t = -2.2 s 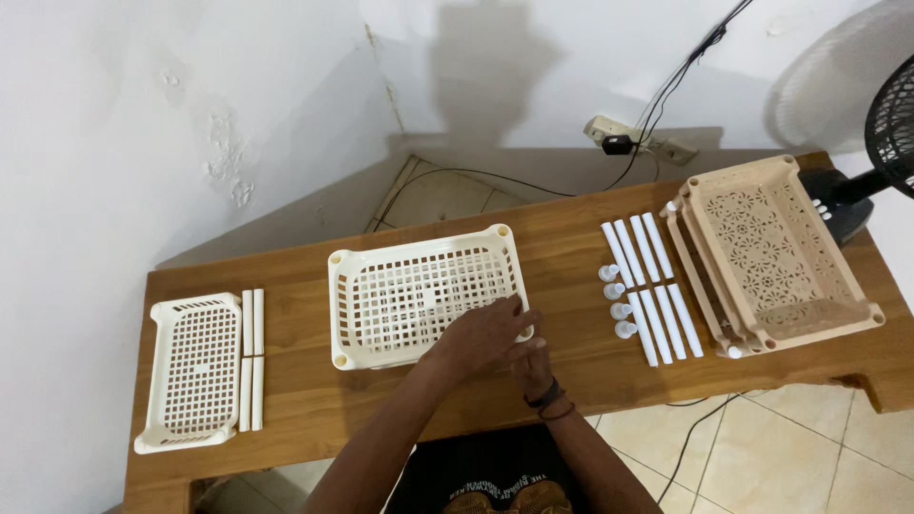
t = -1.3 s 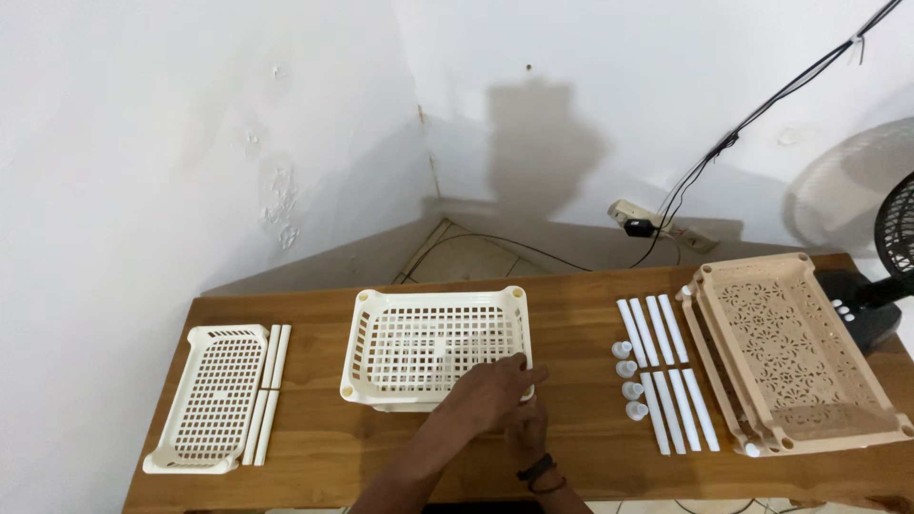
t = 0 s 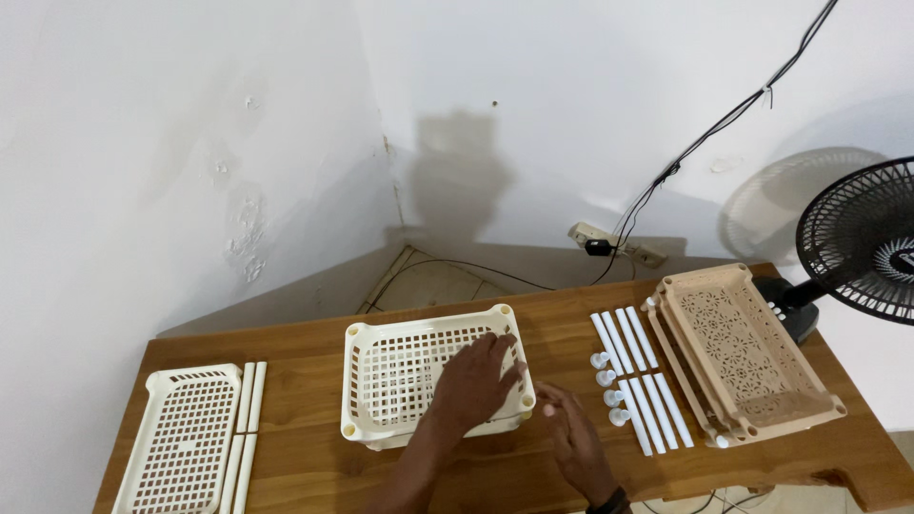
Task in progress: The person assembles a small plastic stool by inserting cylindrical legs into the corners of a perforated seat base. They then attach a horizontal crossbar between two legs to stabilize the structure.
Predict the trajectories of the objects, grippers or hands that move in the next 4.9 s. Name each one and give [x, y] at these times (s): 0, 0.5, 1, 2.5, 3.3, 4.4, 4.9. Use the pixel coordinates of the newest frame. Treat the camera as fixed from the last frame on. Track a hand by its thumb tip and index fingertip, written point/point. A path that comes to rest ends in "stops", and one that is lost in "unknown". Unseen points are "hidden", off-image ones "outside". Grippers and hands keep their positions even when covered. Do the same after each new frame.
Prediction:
left hand: [522, 365]/[508, 340] [492, 323]/[493, 292] [494, 317]/[491, 301] [497, 317]/[494, 297] [500, 320]/[499, 299] [513, 311]/[495, 298] [514, 317]/[497, 303]
right hand: [548, 407]/[538, 386] [517, 326]/[519, 302] [500, 308]/[501, 295] [502, 317]/[507, 295] [506, 320]/[512, 299] [494, 338]/[494, 319] [486, 341]/[487, 321]

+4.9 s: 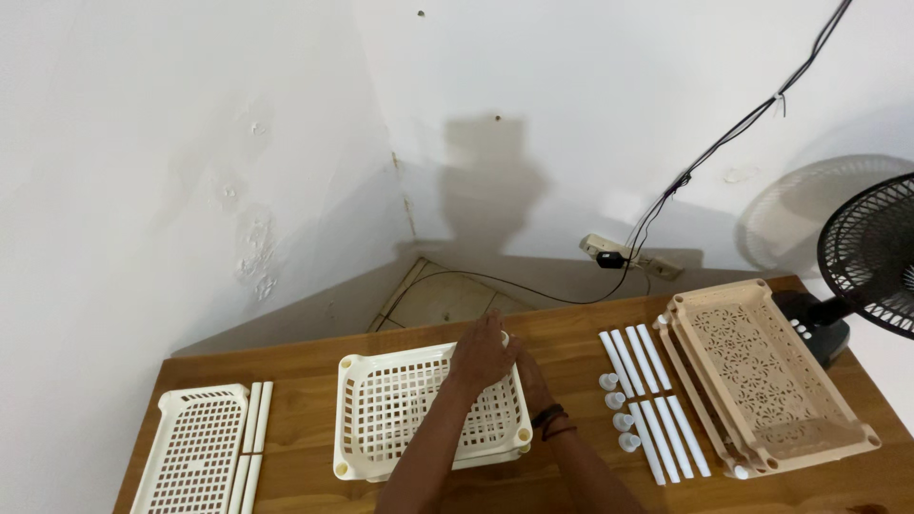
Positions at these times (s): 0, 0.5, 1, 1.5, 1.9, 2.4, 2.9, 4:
cream perforated plastic tray: [431, 405] [428, 407] [426, 410] [428, 407] [429, 413] [425, 403] [419, 402] [406, 396]
left hand: [515, 340]/[499, 324] [513, 337]/[499, 329] [507, 332]/[497, 332] [511, 331]/[500, 319] [512, 333]/[504, 328] [502, 325]/[495, 321] [490, 327]/[476, 313] [351, 340]/[348, 322]
right hand: [489, 362]/[491, 341] [491, 361]/[491, 340] [492, 361]/[492, 340] [490, 363]/[490, 341] [491, 359]/[492, 338] [491, 355]/[493, 333] [495, 337]/[502, 307] [343, 376]/[363, 328]

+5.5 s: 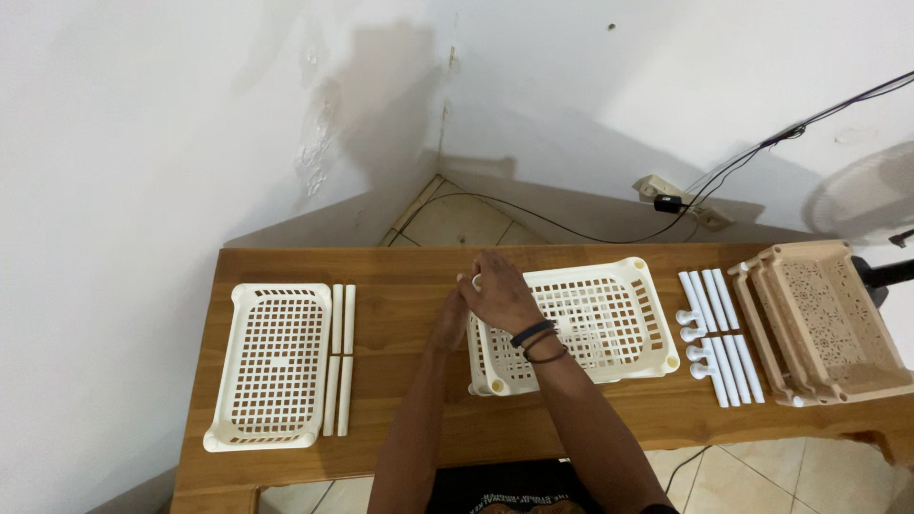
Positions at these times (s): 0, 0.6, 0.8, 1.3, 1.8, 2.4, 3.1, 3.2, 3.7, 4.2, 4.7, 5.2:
cream perforated plastic tray: [571, 324] [572, 326] [571, 328] [577, 325] [574, 325] [581, 333] [570, 345] [574, 346] [577, 332] [589, 331] [585, 331] [599, 304]
left hand: [466, 282]/[487, 277] [476, 289]/[490, 301] [474, 286]/[494, 293] [480, 286]/[498, 288] [494, 290]/[504, 291] [468, 287]/[484, 289] [489, 314]/[478, 293] [489, 314]/[481, 296] [495, 308]/[474, 292] [518, 311]/[505, 292] [499, 310]/[485, 300] [557, 338]/[492, 310]
right hand: [462, 279]/[481, 280] [472, 263]/[483, 279] [472, 268]/[479, 283] [474, 266]/[479, 279] [478, 248]/[493, 259] [477, 257]/[479, 256] [477, 258]/[488, 263] [487, 263]/[495, 257] [641, 313]/[671, 272] [674, 330]/[682, 291] [678, 317]/[670, 292] [693, 347]/[700, 318]

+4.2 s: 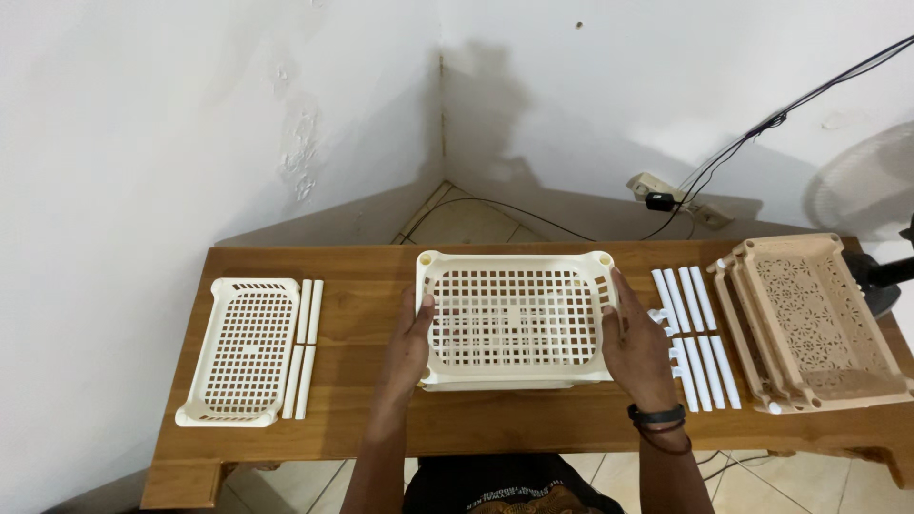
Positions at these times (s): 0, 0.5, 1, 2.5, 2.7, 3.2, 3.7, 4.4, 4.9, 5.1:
cream perforated plastic tray: [516, 317] [515, 317] [519, 289] [501, 307] [501, 309] [503, 313] [505, 315] [499, 337] [503, 311] [505, 292]
left hand: [428, 295]/[432, 279] [418, 296]/[422, 288] [461, 320]/[415, 296] [450, 319]/[441, 271] [446, 322]/[440, 274] [451, 323]/[443, 276] [455, 326]/[446, 275] [458, 319]/[473, 275] [457, 346]/[454, 294] [461, 413]/[462, 312]
right hand: [609, 316]/[622, 277] [611, 303]/[613, 279] [612, 332]/[629, 303] [559, 343]/[558, 272] [560, 347]/[551, 282] [560, 351]/[553, 286] [560, 351]/[549, 288] [547, 274]/[523, 237] [581, 286]/[557, 236] [600, 278]/[581, 230]

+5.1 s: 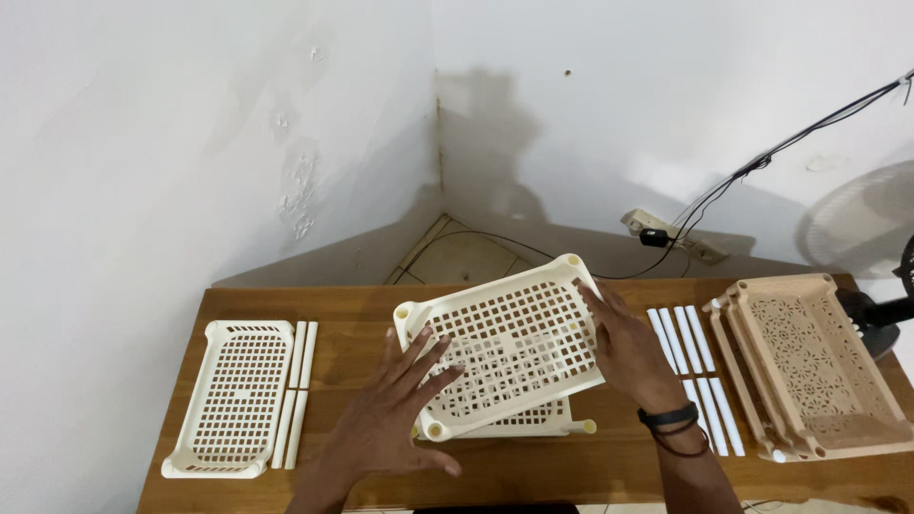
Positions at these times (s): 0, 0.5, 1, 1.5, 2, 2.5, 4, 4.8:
cream perforated plastic tray: [504, 344] [510, 335] [514, 322] [528, 336] [510, 348] [501, 372] [513, 363] [513, 360]
left hand: [460, 476]/[461, 368] [439, 408]/[438, 361] [432, 399]/[426, 369] [459, 395]/[446, 348] [451, 365]/[409, 309] [433, 346]/[406, 294] [476, 442]/[437, 344] [477, 433]/[435, 338]
right hand: [599, 327]/[580, 279] [603, 357]/[589, 302] [591, 378]/[587, 329] [570, 384]/[563, 344] [556, 371]/[561, 329] [545, 358]/[563, 309] [548, 432]/[567, 335] [544, 424]/[567, 336]

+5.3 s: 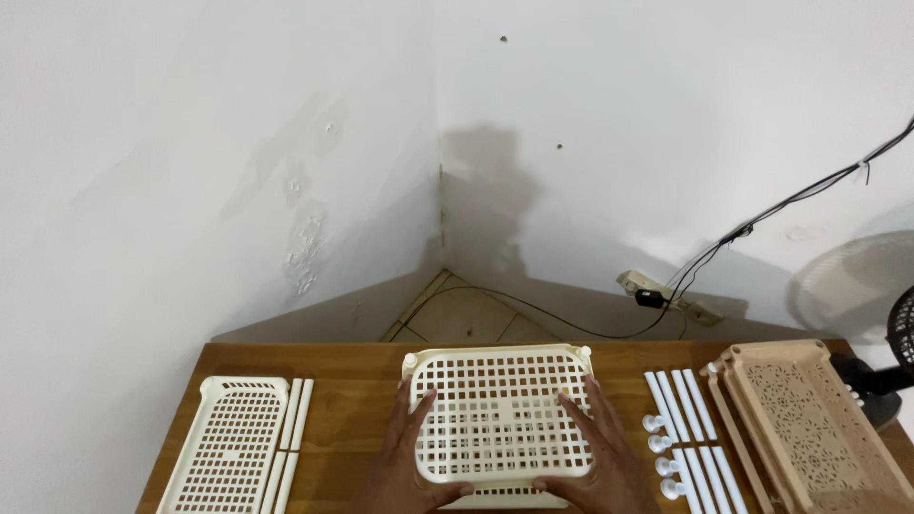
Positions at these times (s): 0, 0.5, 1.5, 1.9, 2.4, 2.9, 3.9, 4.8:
cream perforated plastic tray: [503, 413] [504, 417] [521, 426] [521, 411] [529, 409] [521, 410] [520, 408] [519, 391]
left hand: [471, 491]/[431, 389] [471, 494]/[433, 389] [470, 508]/[448, 422] [456, 453]/[434, 410] [429, 424]/[410, 384] [428, 381]/[408, 344] [483, 485]/[434, 388] [477, 475]/[426, 388]
right hand: [534, 485]/[558, 389] [534, 492]/[561, 395] [588, 501]/[594, 421] [623, 448]/[630, 403] [633, 411]/[655, 374] [620, 393]/[646, 353] [610, 419]/[630, 369] [559, 477]/[583, 386]

